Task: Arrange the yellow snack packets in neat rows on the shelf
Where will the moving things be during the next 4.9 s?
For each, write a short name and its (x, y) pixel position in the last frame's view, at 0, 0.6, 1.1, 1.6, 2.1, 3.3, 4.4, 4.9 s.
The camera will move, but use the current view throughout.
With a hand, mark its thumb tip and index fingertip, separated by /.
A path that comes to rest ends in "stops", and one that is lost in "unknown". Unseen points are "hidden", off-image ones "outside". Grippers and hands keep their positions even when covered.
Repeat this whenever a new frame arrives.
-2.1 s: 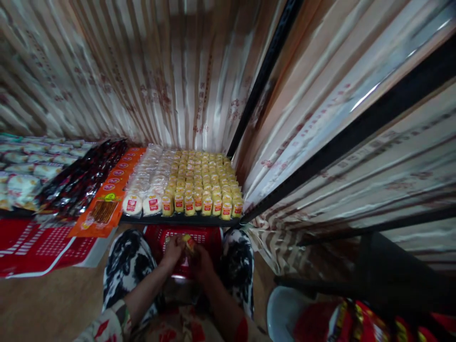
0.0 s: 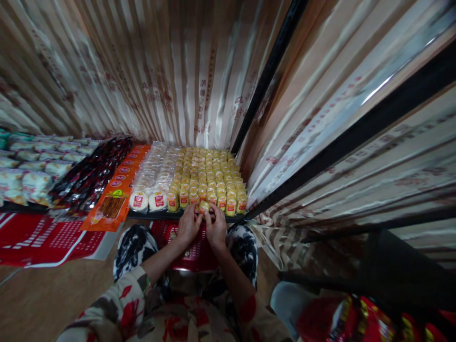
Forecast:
left hand: (199, 215)/(199, 205) (198, 210)/(196, 204) (198, 209)/(195, 202) (200, 205)/(197, 202) (203, 210)/(203, 206) (203, 209)/(202, 204) (202, 212)/(204, 207) (189, 237)/(191, 235)
right hand: (209, 212)/(209, 204) (208, 217)/(206, 206) (210, 217)/(210, 204) (212, 218)/(214, 204) (210, 218)/(209, 204) (211, 219)/(210, 205) (210, 219)/(207, 205) (198, 238)/(193, 232)

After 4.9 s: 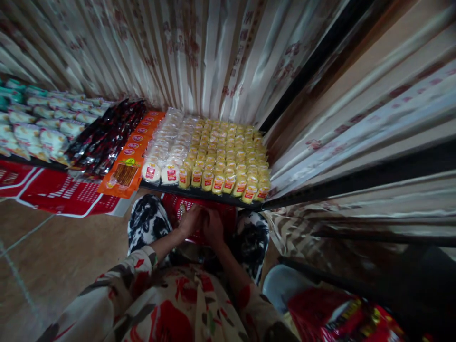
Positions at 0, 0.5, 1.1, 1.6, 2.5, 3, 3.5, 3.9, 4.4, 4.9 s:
left hand: (200, 213)/(202, 212) (189, 210)/(191, 209) (189, 184)/(187, 178) (188, 181)/(188, 176) (189, 179)/(189, 174) (190, 181)/(191, 176) (197, 182)/(197, 174) (196, 181)/(197, 174) (195, 186)/(199, 179) (204, 191)/(210, 184)
right hand: (208, 217)/(204, 210) (198, 221)/(194, 221) (199, 194)/(193, 184) (197, 192)/(194, 178) (197, 192)/(195, 176) (201, 196)/(197, 182) (205, 199)/(203, 183) (205, 199)/(203, 183) (216, 209)/(210, 195) (217, 208)/(214, 190)

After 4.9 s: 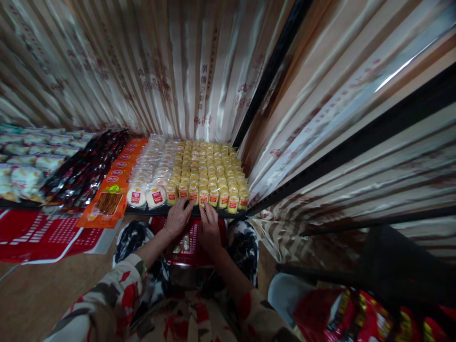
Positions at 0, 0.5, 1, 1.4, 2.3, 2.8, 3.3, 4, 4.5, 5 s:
left hand: (191, 208)/(196, 201) (187, 209)/(196, 200) (188, 211)/(198, 201) (200, 211)/(207, 202) (199, 210)/(207, 202) (205, 211)/(210, 202) (209, 213)/(215, 206) (227, 221)/(234, 216) (223, 216)/(227, 213) (225, 217)/(231, 211)
right hand: (205, 223)/(200, 206) (203, 218)/(200, 203) (204, 219)/(201, 203) (211, 221)/(209, 204) (213, 215)/(212, 198) (212, 216)/(212, 198) (223, 219)/(228, 204) (238, 203)/(251, 193) (235, 198)/(247, 190) (236, 197)/(249, 188)

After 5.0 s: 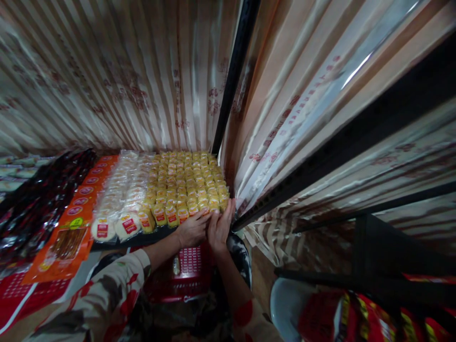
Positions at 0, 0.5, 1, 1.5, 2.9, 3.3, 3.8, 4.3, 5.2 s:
left hand: (209, 235)/(215, 226) (207, 235)/(215, 226) (208, 235)/(218, 226) (203, 246)/(212, 234) (180, 245)/(186, 229) (152, 240)/(149, 225) (147, 230)/(150, 216) (148, 230)/(152, 220) (122, 238)/(122, 224)
right hand: (217, 212)/(229, 200) (215, 223)/(227, 209) (212, 236)/(221, 220) (211, 241)/(217, 224) (187, 228)/(187, 212) (186, 227)/(186, 211) (187, 226)/(187, 211) (188, 227)/(188, 212) (154, 250)/(149, 235)

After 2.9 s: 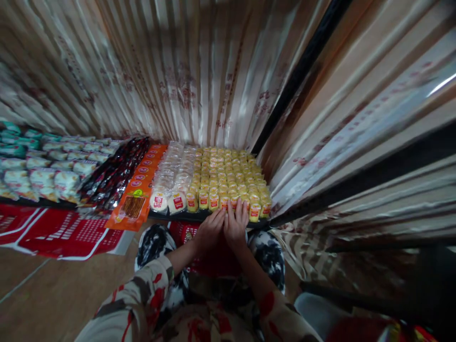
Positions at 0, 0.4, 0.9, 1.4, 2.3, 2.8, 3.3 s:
left hand: (217, 230)/(223, 217) (196, 219)/(194, 206) (191, 210)/(194, 199) (192, 210)/(195, 203) (172, 212)/(173, 201) (172, 208)/(174, 199) (170, 207)/(163, 196)
right hand: (225, 215)/(226, 201) (224, 214)/(225, 201) (224, 214)/(225, 201) (226, 215)/(227, 202) (198, 228)/(194, 214) (198, 226)/(192, 213) (194, 223)/(188, 210)

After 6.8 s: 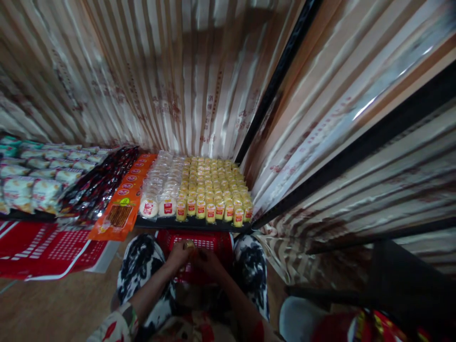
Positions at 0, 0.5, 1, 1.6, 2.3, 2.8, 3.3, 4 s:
yellow snack packet with red label: (188, 245) (194, 241) (196, 232) (194, 232) (190, 218) (189, 214) stops
left hand: (192, 249)/(192, 248) (197, 244)/(196, 243) (195, 230)/(194, 229) (192, 231)/(191, 224) (187, 221)/(188, 215) (186, 218)/(185, 209) (188, 221)/(189, 221) (188, 217)/(185, 211)
right hand: (193, 259)/(190, 255) (195, 255)/(195, 252) (196, 242)/(198, 230) (195, 240)/(196, 236) (195, 224)/(196, 224) (195, 221)/(195, 222) (196, 223)/(192, 220) (195, 225)/(190, 216)

